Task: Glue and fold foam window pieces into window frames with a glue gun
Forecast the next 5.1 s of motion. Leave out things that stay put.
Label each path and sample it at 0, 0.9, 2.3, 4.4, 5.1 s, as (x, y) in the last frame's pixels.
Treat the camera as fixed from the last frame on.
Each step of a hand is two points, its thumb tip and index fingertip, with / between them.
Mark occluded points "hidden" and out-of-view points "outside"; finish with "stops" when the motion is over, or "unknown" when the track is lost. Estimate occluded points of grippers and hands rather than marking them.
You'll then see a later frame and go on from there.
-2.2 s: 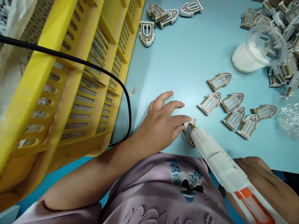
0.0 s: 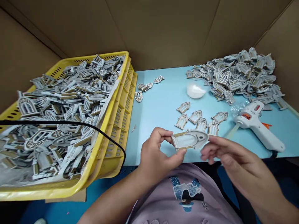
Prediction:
white and gold arched window frame: (190, 140) (175, 148) (179, 154) (176, 151) (183, 153)
left hand: (182, 149)/(171, 136) (170, 151)/(182, 151) (174, 156)/(185, 155) (168, 153)/(178, 153) (179, 163)/(183, 156)
right hand: (221, 152)/(211, 138) (185, 137)/(184, 137) (187, 143)/(185, 145) (203, 155)/(199, 143) (189, 153)/(182, 150)

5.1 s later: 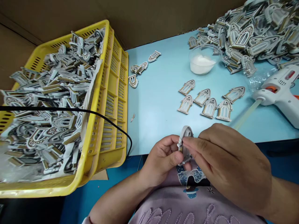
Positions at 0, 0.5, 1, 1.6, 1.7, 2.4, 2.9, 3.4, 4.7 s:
white and gold arched window frame: (186, 144) (183, 148) (178, 144) (177, 142) (177, 141) stops
left hand: (181, 156)/(187, 146) (173, 150)/(189, 148) (165, 145)/(184, 146) (164, 141)/(181, 145) (164, 141)/(179, 146) (177, 154)/(180, 138) (171, 150)/(180, 139) (174, 152)/(178, 135) (167, 146)/(183, 138)

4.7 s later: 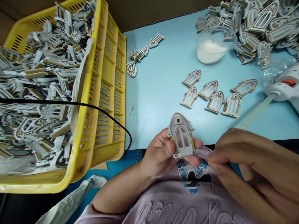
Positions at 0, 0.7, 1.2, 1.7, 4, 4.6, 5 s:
white and gold arched window frame: (182, 136) (185, 134) (184, 138) (186, 137) (184, 139) (190, 151) (193, 159)
left hand: (171, 144)/(189, 134) (190, 154)/(187, 131) (175, 149)/(189, 136) (179, 147)/(192, 135) (170, 132)/(186, 146) (184, 140)/(190, 156) (182, 149)/(197, 160)
right hand: (216, 163)/(211, 165) (195, 143)/(195, 149) unknown

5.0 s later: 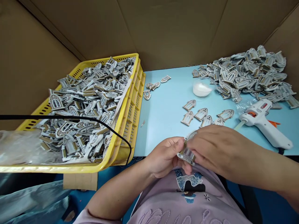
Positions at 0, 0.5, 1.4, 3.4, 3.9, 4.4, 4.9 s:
white and gold arched window frame: (188, 148) (189, 140) (185, 137) (197, 144) (192, 147) (167, 124) (168, 121)
left hand: (183, 139)/(191, 153) (182, 141)/(192, 143) (176, 136)/(188, 137) (194, 153)/(198, 142) (183, 145)/(195, 152) (168, 122)/(167, 121) (175, 102)/(168, 104)
right hand: (198, 150)/(197, 157) (199, 150)/(196, 154) (231, 131)/(229, 142) (204, 139)/(203, 142) unknown

